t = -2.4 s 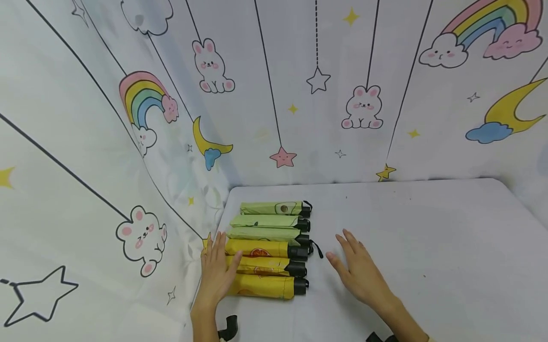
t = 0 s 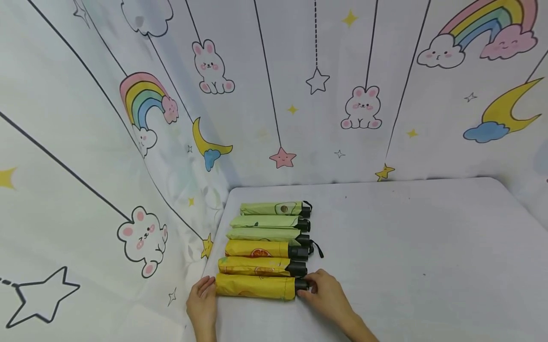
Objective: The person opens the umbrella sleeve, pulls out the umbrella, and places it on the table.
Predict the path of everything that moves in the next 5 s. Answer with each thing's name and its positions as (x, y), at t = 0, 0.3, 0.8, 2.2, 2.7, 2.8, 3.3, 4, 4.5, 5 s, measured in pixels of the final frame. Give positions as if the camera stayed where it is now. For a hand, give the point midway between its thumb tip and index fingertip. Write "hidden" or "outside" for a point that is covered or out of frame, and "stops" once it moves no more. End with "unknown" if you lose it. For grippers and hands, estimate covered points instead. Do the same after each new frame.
black and yellow folded umbrella: (301, 286) (300, 285) (298, 281) (299, 281) (301, 280) (301, 279) (307, 280) (312, 281) (318, 281) (321, 281)
right hand: (302, 290) (301, 289) (297, 282) (301, 277) (307, 275) (309, 275) (319, 274) (331, 276) (339, 275) (345, 276)

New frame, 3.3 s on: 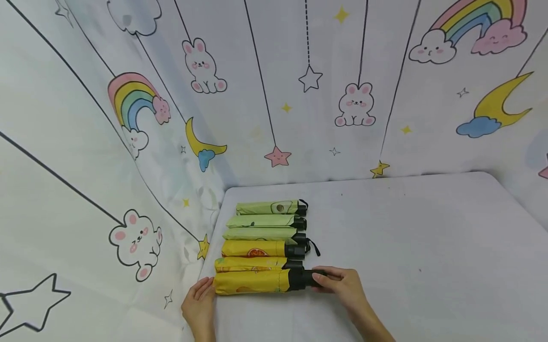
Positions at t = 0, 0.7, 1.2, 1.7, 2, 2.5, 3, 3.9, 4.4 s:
black and yellow folded umbrella: (303, 278) (309, 279) (314, 280) (317, 279) (321, 279) (326, 279) (331, 282) (340, 282) (348, 283)
right hand: (315, 273) (328, 273) (336, 272) (342, 273) (347, 274) (360, 275) (369, 277) (387, 280) (400, 282)

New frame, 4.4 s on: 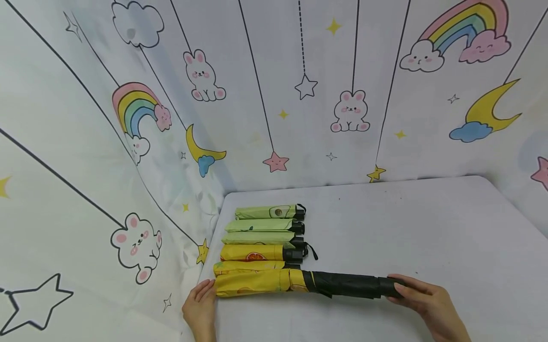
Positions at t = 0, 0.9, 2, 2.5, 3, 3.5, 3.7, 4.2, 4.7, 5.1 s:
black and yellow folded umbrella: (344, 285) (356, 290) stops
left hand: (212, 286) (212, 286) (213, 285) (214, 285) (213, 282) (212, 278) (210, 278) (210, 272) (211, 269) (213, 268)
right hand: (396, 284) (405, 287) (400, 292) (401, 289) (403, 273) (383, 262) (372, 258) (347, 256) (326, 259) (316, 262)

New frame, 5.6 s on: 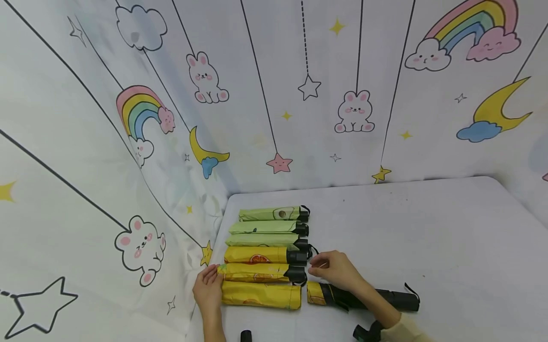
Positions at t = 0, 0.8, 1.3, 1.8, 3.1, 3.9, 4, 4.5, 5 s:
right hand: (311, 270) (302, 275) (301, 275) (299, 274) (291, 269) (294, 268) (295, 268) (297, 268) (300, 268)

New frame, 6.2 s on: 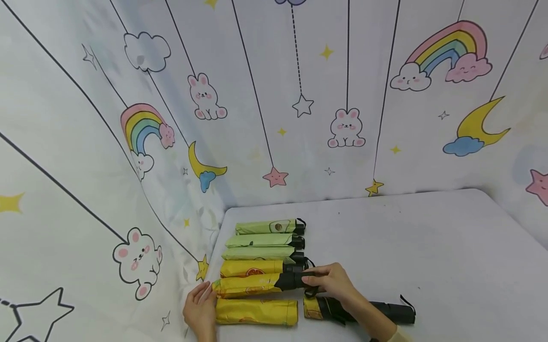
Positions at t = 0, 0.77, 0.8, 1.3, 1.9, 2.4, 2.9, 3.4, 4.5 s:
black and yellow folded umbrella: (294, 280) (299, 281) (299, 281) (303, 280) (307, 280) (311, 279) (314, 279) (319, 278) (332, 276)
right hand: (304, 278) (312, 275) (313, 275) (321, 274) (329, 273) (335, 273) (342, 273) (349, 273) (372, 274)

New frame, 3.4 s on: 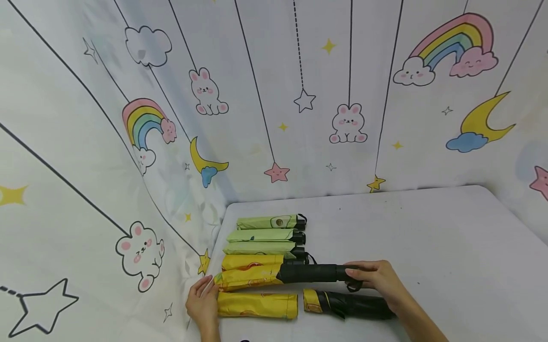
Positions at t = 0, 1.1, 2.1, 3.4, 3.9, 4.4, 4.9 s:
black and yellow folded umbrella: (319, 273) (332, 272) (349, 281) (351, 285) stops
left hand: (213, 282) (213, 282) (213, 281) (212, 276) (211, 268) (214, 263) (217, 262)
right hand: (348, 268) (371, 270) (391, 280) (388, 279) (372, 271) (344, 264) (325, 264)

